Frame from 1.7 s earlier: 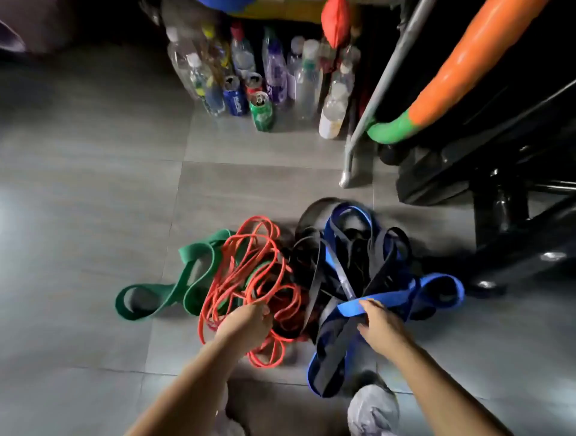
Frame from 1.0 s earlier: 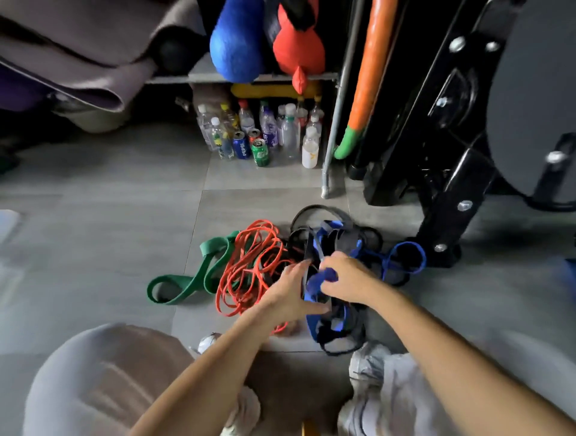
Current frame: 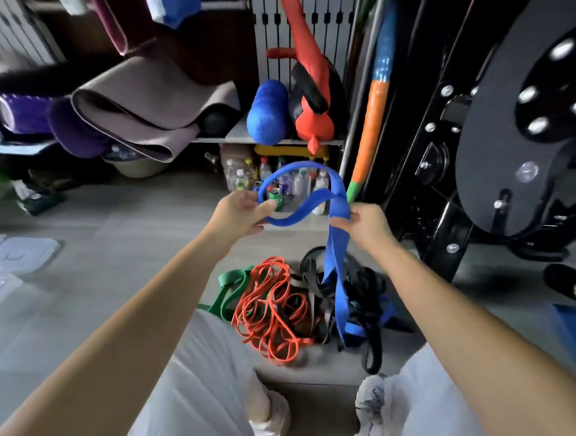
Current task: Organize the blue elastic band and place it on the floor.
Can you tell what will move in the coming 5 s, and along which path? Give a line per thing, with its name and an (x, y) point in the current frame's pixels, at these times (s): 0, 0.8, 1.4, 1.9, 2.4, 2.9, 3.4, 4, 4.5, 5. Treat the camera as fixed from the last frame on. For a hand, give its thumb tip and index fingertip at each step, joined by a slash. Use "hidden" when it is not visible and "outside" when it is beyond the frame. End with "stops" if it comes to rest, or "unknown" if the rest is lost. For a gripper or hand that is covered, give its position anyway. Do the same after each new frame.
blue elastic band: (333, 211) (310, 194) (291, 271) (291, 284) (298, 265) (281, 267) (280, 246) (297, 186) (305, 153) (293, 149)
bunch of black elastic bands: (351, 297) (351, 297) (351, 297) (346, 299) (341, 288) (342, 291) (340, 281) (336, 297) stops
left hand: (275, 199)/(268, 197) (329, 212)/(326, 207) (288, 262)/(284, 259) (294, 268)/(289, 269) (318, 291)/(306, 264) (293, 256)/(287, 260) (274, 214)/(274, 225) (286, 164)/(281, 180) (318, 192)/(302, 175) (290, 141)/(291, 159)
right hand: (330, 221)/(339, 226) (317, 179)/(316, 182) (321, 307)/(328, 279) (330, 302)/(334, 291) (330, 289)/(331, 276) (350, 284)/(348, 264) (348, 276)/(351, 258) (314, 229)/(320, 228) (297, 109)/(305, 93) (293, 259)/(299, 247)

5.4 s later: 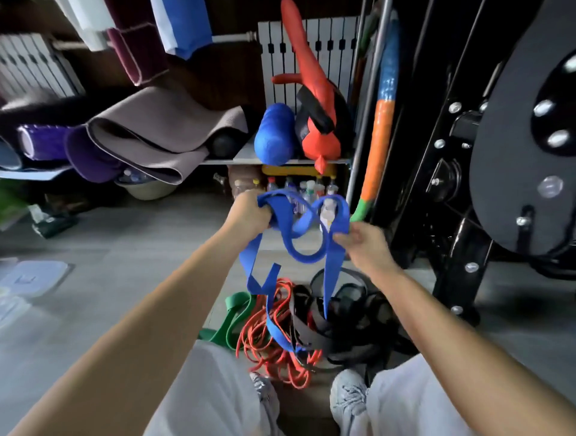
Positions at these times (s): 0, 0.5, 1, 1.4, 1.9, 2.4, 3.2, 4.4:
blue elastic band: (292, 234) (296, 202) (284, 257) (262, 268) (271, 261) (274, 242) (242, 237) (261, 292)
bunch of black elastic bands: (351, 319) (351, 319) (351, 319) (351, 319) (342, 316) (343, 282) (368, 249) (371, 300)
left hand: (261, 209)/(271, 212) (273, 206)/(284, 196) (257, 241)/(263, 242) (248, 258)/(250, 262) (263, 252)/(264, 255) (276, 230)/(276, 231) (236, 213)/(236, 215) (259, 286)/(261, 289)
right hand: (335, 237)/(335, 240) (328, 154)/(327, 158) (327, 235)/(324, 230) (307, 322)/(325, 308) (316, 319)/(323, 307) (335, 263)/(328, 247) (372, 182)/(374, 174) (284, 307)/(289, 291)

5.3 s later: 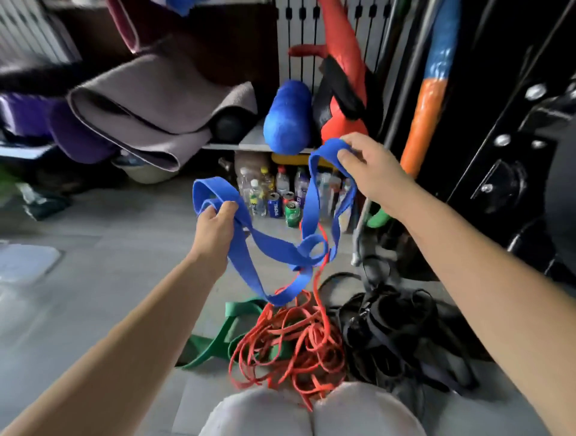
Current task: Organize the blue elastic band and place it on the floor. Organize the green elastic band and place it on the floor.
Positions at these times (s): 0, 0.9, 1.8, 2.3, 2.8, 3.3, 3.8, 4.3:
blue elastic band: (275, 243) (259, 197) (318, 255) (226, 226) (132, 312) (163, 310) (181, 310) (181, 310)
green elastic band: (225, 334) (225, 334) (225, 334) (225, 334) (225, 334) (225, 334) (216, 318) (222, 283)
left hand: (233, 207)/(242, 210) (170, 53)/(181, 48) (268, 225)/(274, 238) (266, 275)/(262, 264) (161, 291)/(149, 300) (174, 300)/(167, 288) (223, 349)/(214, 337) (233, 324)/(225, 320)
right hand: (339, 151)/(329, 147) (324, 288)/(333, 289) (332, 203)/(342, 190) (227, 126)/(240, 128) (220, 274)/(229, 265) (231, 316)/(233, 298) (254, 312)/(256, 300) (251, 288)/(249, 280)

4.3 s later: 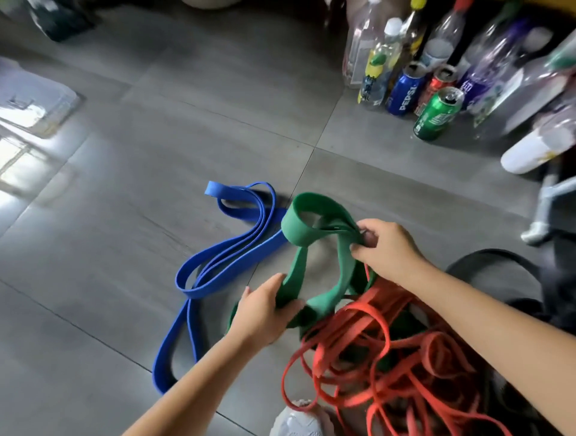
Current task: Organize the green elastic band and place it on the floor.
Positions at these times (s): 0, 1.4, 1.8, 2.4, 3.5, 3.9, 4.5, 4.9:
green elastic band: (320, 261) (339, 231) (374, 254) (382, 265) (350, 284) (324, 311) (284, 327) (320, 283)
bunch of red elastic bands: (387, 355) (396, 368) (381, 357) (374, 359) (418, 381) (437, 379) (438, 368) (443, 356)
left hand: (307, 302)/(293, 289) (304, 211)/(304, 207) (296, 256)/(294, 244) (306, 258)/(300, 255) (314, 294)/(309, 272) (292, 326)/(284, 303) (256, 332)/(250, 333) (289, 285)/(296, 274)
right hand: (349, 247)/(348, 231) (423, 313)/(447, 314) (395, 304)/(423, 305) (345, 318)/(338, 292) (390, 347)/(394, 291) (466, 302)/(477, 313) (383, 312)/(378, 274) (473, 250)/(473, 273)

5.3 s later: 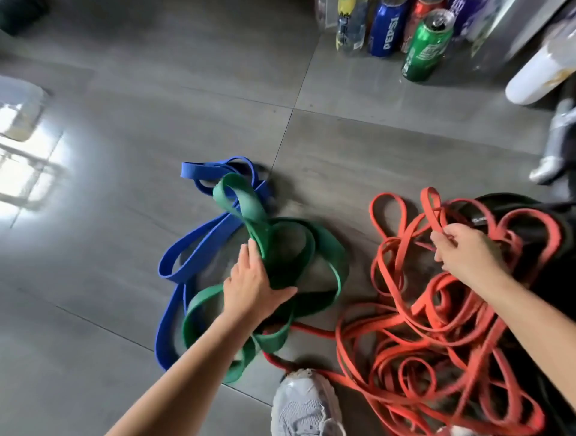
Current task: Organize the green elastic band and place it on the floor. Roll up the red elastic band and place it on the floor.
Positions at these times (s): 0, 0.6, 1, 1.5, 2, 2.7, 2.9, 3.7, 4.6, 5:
green elastic band: (265, 270) (272, 238) (241, 257) (261, 268) stops
bunch of red elastic bands: (445, 315) (443, 315) (434, 313) (400, 269) (459, 235) (386, 268) (407, 265) (401, 269) (418, 284) (414, 282)
bunch of black elastic bands: (549, 288) (549, 288) (549, 288) (549, 288) (549, 288) outside outside outside stops
left hand: (296, 289)/(250, 239) (268, 256)/(257, 222) (318, 274)/(271, 219) (411, 290)/(370, 226) (446, 219)/(409, 174) (370, 268)/(344, 251) (394, 267)/(375, 223) (399, 299)/(362, 244) (435, 287)/(410, 287) (375, 252)/(374, 254)
right hand: (432, 233)/(434, 248) (426, 236)/(430, 238) (427, 364)/(386, 296) (366, 276)/(360, 220) (449, 335)/(474, 302) (503, 291)/(491, 284) outside (468, 296)/(472, 249) (433, 293)/(432, 290) (440, 272)/(467, 235)

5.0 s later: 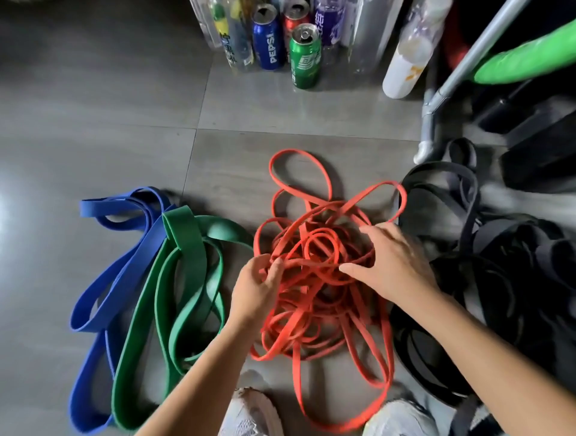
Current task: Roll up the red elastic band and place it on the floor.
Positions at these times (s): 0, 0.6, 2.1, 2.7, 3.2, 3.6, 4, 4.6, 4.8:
bunch of red elastic bands: (320, 279) (320, 281) outside (310, 296) (323, 238) (336, 167) (326, 205) hidden hidden
left hand: (281, 258)/(281, 260) (310, 279)/(304, 290) (271, 387)/(249, 367) (326, 324)/(290, 286) (347, 235)/(344, 209) (358, 174)/(332, 159) (272, 187)/(275, 178) unknown
right hand: (340, 265)/(360, 225) (340, 262)/(351, 260) (413, 390)/(409, 280) (315, 316)/(352, 280) (328, 205)/(337, 200) (342, 136)/(353, 140) (379, 197)/(388, 184) unknown

